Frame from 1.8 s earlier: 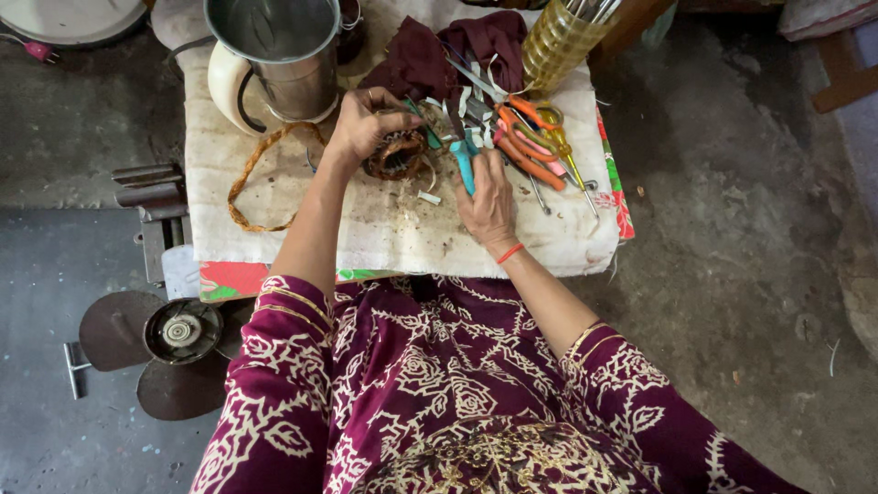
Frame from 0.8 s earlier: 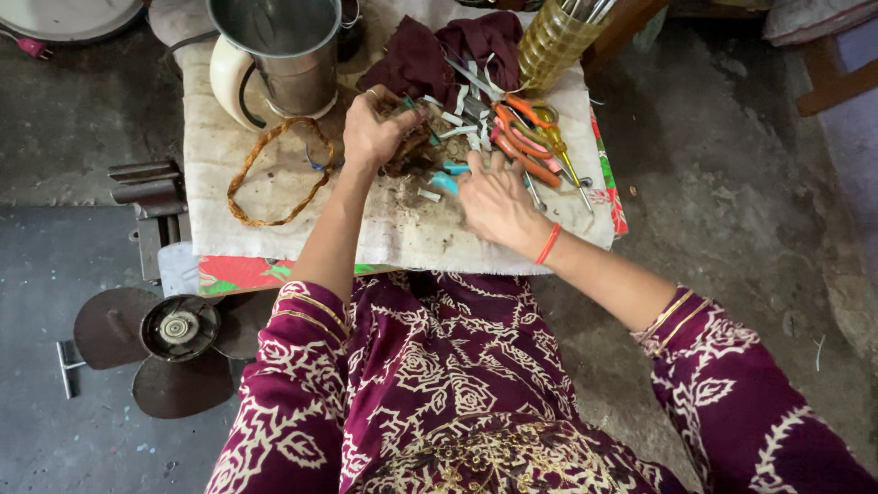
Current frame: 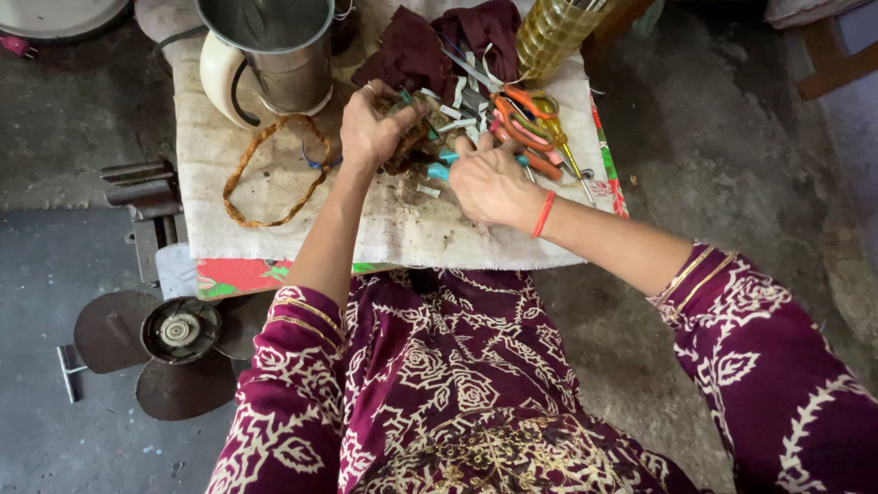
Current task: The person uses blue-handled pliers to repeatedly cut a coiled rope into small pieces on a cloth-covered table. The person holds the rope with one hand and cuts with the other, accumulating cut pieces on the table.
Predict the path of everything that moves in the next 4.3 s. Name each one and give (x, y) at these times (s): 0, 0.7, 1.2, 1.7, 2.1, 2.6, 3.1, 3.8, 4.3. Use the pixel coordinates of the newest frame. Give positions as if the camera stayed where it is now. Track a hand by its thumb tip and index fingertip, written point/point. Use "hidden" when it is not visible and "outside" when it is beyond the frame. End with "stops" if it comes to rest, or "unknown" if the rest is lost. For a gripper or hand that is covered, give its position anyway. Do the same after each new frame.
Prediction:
blue-handled pliers: (442, 167) (439, 170) (444, 186) (530, 174) (476, 206) (450, 205) (452, 192) stops
motor stator with copper coils: (402, 137) (409, 138) (411, 135) (401, 141) (387, 143) stops
left hand: (421, 107)/(395, 107) (425, 110)/(403, 101) (433, 117)/(412, 104) (424, 112)/(402, 103) (398, 105)/(397, 100) (399, 118)/(395, 112) (401, 114)/(397, 108) stops
right hand: (476, 195)/(482, 185) (465, 191)/(473, 190) (469, 218)/(472, 214) (552, 207)/(540, 196) (481, 234)/(466, 223) (462, 222)/(443, 221) (473, 209)/(451, 211) stops

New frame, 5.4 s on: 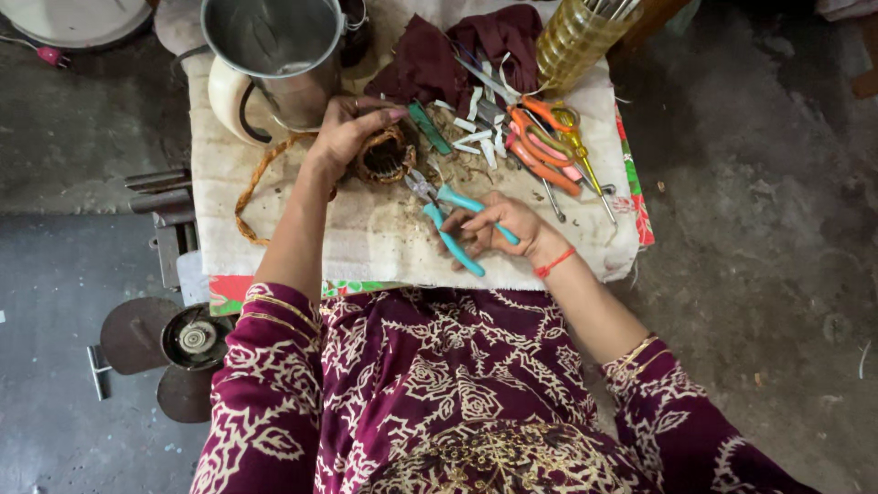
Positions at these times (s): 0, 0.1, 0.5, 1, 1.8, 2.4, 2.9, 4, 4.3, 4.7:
blue-handled pliers: (446, 213) (441, 216) (469, 186) (445, 184) (457, 176) (450, 198) (450, 196) (449, 165) (438, 160) (442, 161)
motor stator with copper coils: (383, 150) (383, 153) (395, 151) (407, 144) (408, 146) (384, 153) (386, 149) (410, 138) stops
left hand: (391, 117)/(398, 114) (391, 118)/(400, 113) (404, 119)/(393, 115) (427, 122)/(405, 114) (429, 124)/(404, 115) (396, 114)/(395, 113) (389, 108)/(390, 111) (426, 119)/(406, 112) (428, 120)/(410, 115) (433, 125)/(417, 112)
right hand: (469, 228)/(446, 230) (468, 229)/(445, 232) (487, 217)/(492, 208) (476, 212)/(483, 205) (471, 191)/(467, 192) (479, 224)/(484, 220) (477, 221)/(477, 216) (479, 176)/(486, 171) (475, 164)/(480, 161) (472, 168)/(480, 165)

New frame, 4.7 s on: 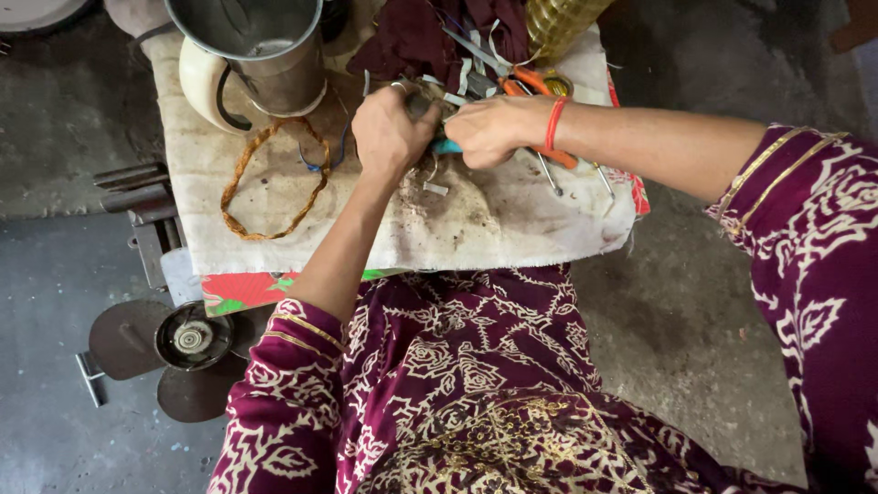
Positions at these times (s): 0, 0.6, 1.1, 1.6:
blue-handled pliers: (447, 144) (466, 154) (466, 168) (467, 173)
motor stator with copper coils: (417, 119) (417, 125) (399, 130) (397, 132)
right hand: (480, 151)/(488, 147) (509, 170)/(503, 161) (499, 189)/(502, 181) (495, 194)/(499, 188)

